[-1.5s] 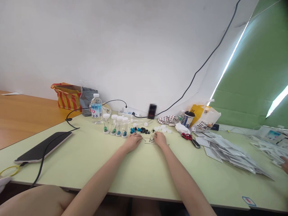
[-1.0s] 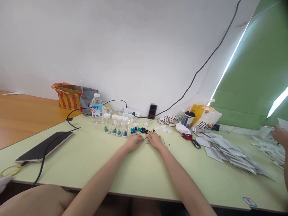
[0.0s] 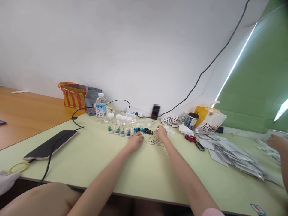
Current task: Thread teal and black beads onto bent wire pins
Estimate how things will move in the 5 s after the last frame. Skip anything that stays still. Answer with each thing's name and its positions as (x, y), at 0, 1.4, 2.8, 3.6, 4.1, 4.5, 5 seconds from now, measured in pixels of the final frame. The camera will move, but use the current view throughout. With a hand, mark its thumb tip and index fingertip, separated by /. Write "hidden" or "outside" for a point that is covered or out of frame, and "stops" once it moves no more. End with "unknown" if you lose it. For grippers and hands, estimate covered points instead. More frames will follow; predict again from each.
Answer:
left hand: (143, 140)/(144, 139) (143, 137)/(143, 131) (145, 138)/(143, 136) (146, 139)/(144, 137) (146, 138)/(146, 138) (146, 136)/(145, 138) (146, 135)/(143, 138)
right hand: (157, 130)/(157, 128) (143, 133)/(144, 132) (151, 132)/(149, 133) (150, 132)/(148, 133) (148, 132)/(147, 133) (153, 130)/(152, 130) (161, 140)/(160, 139)

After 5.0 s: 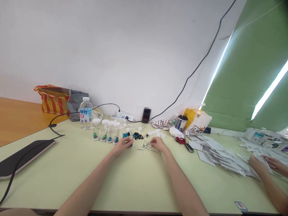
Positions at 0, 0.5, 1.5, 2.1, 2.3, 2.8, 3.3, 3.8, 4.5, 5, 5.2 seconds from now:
thin wire pin: hidden hidden hidden hidden hidden (147, 146) (147, 145) (147, 144) (137, 144) stops
left hand: (134, 141)/(132, 144) (135, 141)/(132, 144) (134, 141)/(133, 143) (134, 142)/(133, 143) (134, 141)/(133, 143) (134, 141)/(133, 143) (134, 144)/(134, 142) (134, 145)/(134, 142) (135, 146)/(133, 144) stops
right hand: (152, 144)/(151, 144) (149, 146)/(148, 146) (152, 146)/(148, 146) (151, 146)/(147, 146) (151, 146)/(147, 146) (152, 146)/(147, 146) (152, 146)/(147, 146) (151, 145)/(147, 146) (141, 144)/(136, 144) (139, 145)/(134, 144) (139, 145)/(134, 144)

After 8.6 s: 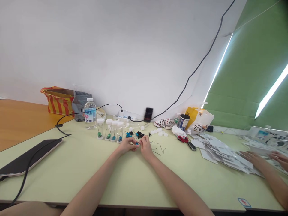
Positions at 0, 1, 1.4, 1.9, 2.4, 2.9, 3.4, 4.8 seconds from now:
left hand: (139, 146)/(136, 145) (139, 145)/(138, 144) (139, 145)/(138, 143) (139, 144)/(139, 142) (138, 141)/(138, 143) (138, 142)/(138, 142) (135, 138)/(137, 138) (135, 140)/(136, 140)

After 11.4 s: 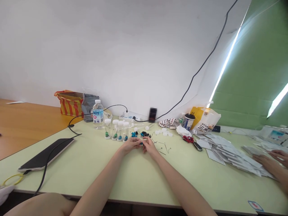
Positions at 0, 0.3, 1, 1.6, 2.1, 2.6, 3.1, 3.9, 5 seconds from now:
left hand: (141, 142)/(142, 143) (141, 142)/(142, 143) (141, 142)/(142, 143) (142, 141)/(142, 143) (141, 141)/(142, 143) (141, 141)/(142, 143) (141, 141)/(142, 143) (141, 141)/(142, 143) (144, 148)/(144, 146)

